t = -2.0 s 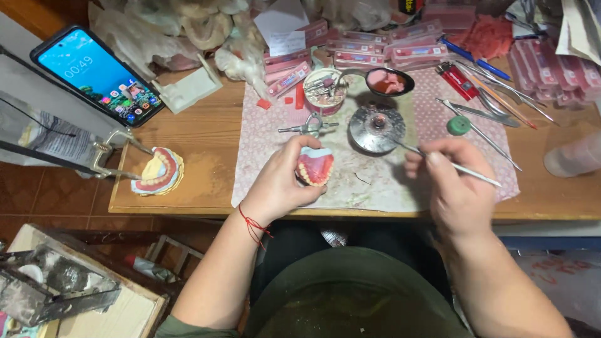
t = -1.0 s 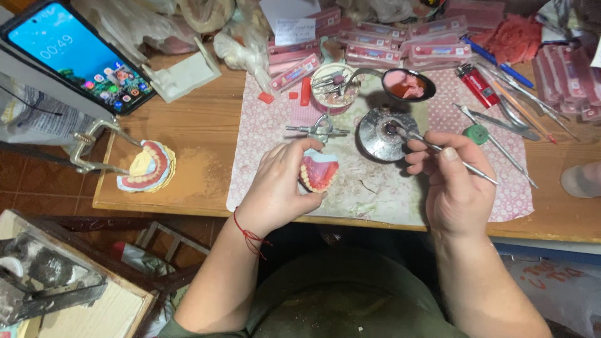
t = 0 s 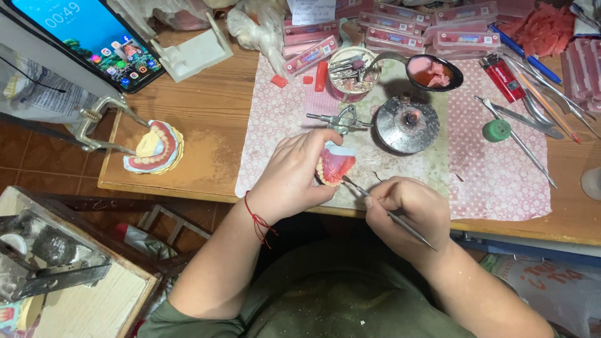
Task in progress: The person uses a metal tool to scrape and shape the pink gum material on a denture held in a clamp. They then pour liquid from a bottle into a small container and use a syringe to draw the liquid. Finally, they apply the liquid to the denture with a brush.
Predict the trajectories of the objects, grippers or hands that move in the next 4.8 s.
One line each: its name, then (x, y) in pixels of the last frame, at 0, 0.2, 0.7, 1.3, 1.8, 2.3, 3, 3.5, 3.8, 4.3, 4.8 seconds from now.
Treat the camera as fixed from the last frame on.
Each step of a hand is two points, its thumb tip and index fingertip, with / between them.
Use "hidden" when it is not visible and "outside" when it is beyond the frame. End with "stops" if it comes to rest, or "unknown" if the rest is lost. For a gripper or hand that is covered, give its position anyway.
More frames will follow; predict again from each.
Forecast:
metal wax carving tool: (390, 213) (380, 211) (392, 210) (384, 214) (380, 211) (394, 210) (388, 208) (385, 206) (399, 206) (396, 203) (391, 201)
right hand: (364, 197)/(382, 212) (354, 195)/(372, 211) (365, 198)/(384, 210) (359, 198)/(374, 209) (358, 194)/(371, 203) (368, 196)/(385, 207) (361, 189)/(377, 204) (355, 188)/(369, 199) (367, 192)/(384, 200) (368, 186)/(383, 197) (361, 184)/(376, 194)

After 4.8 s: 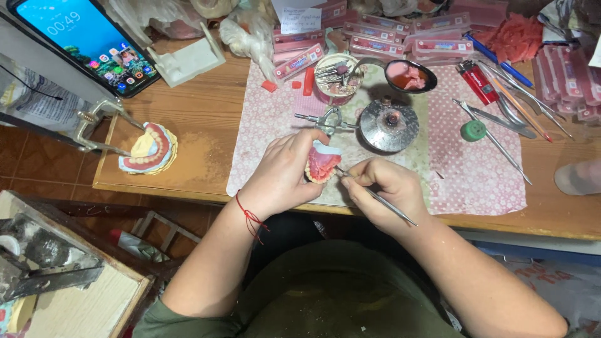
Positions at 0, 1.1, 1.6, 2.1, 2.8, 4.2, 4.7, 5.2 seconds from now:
metal wax carving tool: (375, 195) (389, 187) (391, 176) (389, 177) (352, 173) (368, 167) (513, 120) (481, 68)
scrap of pink wax: hidden hidden hidden hidden hidden (333, 163) (451, 94) (421, 62)
right hand: (346, 179)/(360, 189) (358, 177)/(374, 183) (354, 170)/(375, 175) (355, 167)/(370, 172) (333, 166)/(341, 174) (341, 157)/(359, 174) (463, 93)/(509, 104) (436, 66)/(472, 62)

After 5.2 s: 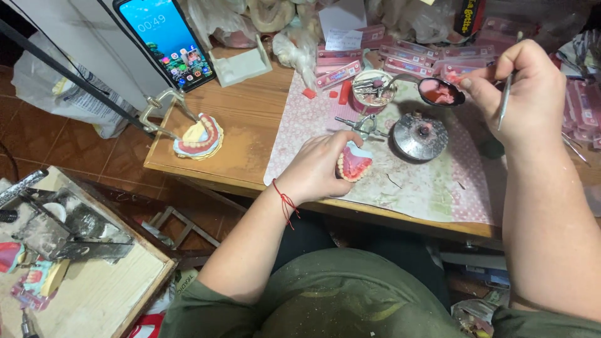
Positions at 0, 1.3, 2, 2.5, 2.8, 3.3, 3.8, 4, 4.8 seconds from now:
pink wax denture on metal clamp: (355, 162) (357, 167) (345, 169) (354, 165) (356, 165) (356, 165) (356, 165) (353, 162) (312, 140)
metal wax carving tool: (508, 84) (498, 156) (360, 173) (471, 122) (512, 72) (498, 78) (540, 79) (547, 103) (548, 149)
left hand: (343, 183)/(358, 147) (349, 190)/(361, 147) (344, 187)/(350, 149) (343, 184)/(357, 148) (343, 185)/(358, 147) (344, 185)/(359, 147) (344, 185)/(359, 147) (344, 182)/(358, 147) (325, 164)/(303, 119)
right hand: (466, 81)/(500, 78) (467, 123)/(472, 128) (356, 179)/(357, 174) (435, 121)/(464, 110) (477, 85)/(508, 65) (465, 86)/(493, 75) (497, 76)/(526, 67) (545, 116)/(566, 69) (461, 168)/(472, 151)

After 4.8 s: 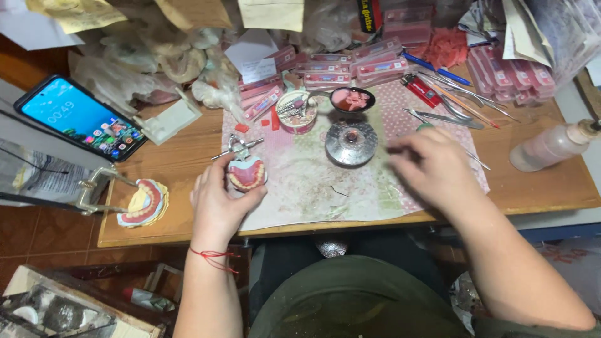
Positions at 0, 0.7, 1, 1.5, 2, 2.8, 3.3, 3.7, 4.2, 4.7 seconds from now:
metal wax carving tool: (431, 121) (447, 144) stops
round metal alcohol burner: (351, 142) (372, 154) (370, 157) (362, 151) (355, 146) stops
small brass burner filler cap: hidden (386, 127) (386, 127) (386, 127) (377, 133) (374, 139) (376, 144) (377, 145) (379, 147) (387, 134)
left hand: (264, 193)/(233, 156) (326, 210)/(300, 182) (375, 230)/(356, 204) (362, 196)/(338, 160) (350, 176)/(331, 143) stops
right hand: (391, 161)/(395, 142) (365, 194)/(392, 130) (391, 177)/(395, 143) (387, 169)/(391, 172) (378, 142)/(392, 154) (380, 159)/(380, 154) (377, 159)/(381, 146) (375, 159)/(390, 157) (374, 163)/(380, 146) (406, 124)/(408, 115)

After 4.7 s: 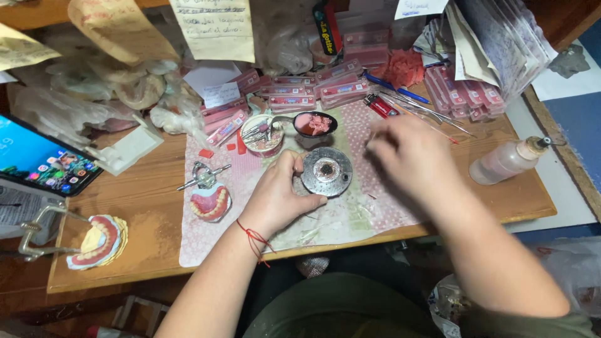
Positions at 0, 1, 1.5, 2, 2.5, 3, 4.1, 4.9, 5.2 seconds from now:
small brass burner filler cap: (353, 161) (363, 135) stops
small round glass container: hidden hidden hidden outside (344, 233) (275, 231) (271, 237) (270, 227) (270, 227)
white plastic syringe: hidden hidden hidden hidden (384, 215) (406, 185) (405, 179) stops
left hand: (323, 202)/(298, 171) outside unknown
right hand: (372, 146)/(373, 137) (401, 163)/(391, 155) (415, 147)/(416, 164) (427, 167)/(414, 154) (390, 234)/(398, 219) (449, 202)/(449, 199) outside outside outside/(398, 283)

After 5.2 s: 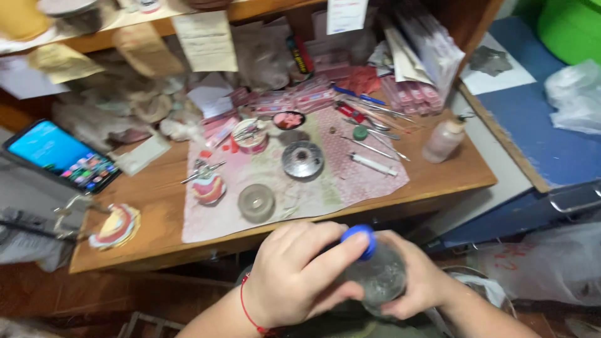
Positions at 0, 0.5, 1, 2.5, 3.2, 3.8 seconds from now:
small round glass container: (256, 203) (256, 203) (256, 203) (273, 219) stops
clear plastic bottle with blue flip cap: (377, 270) (309, 283) (320, 259) (348, 198) (322, 190) (321, 189)
left hand: (357, 294)/(362, 240) (273, 284)/(275, 255) (234, 218)/(269, 204) (284, 233)/(264, 203) stops
right hand: (380, 307)/(363, 241) (329, 326)/(304, 248) (325, 300)/(319, 224) (370, 218)/(333, 173) (341, 174)/(310, 166) (341, 175)/(310, 165)

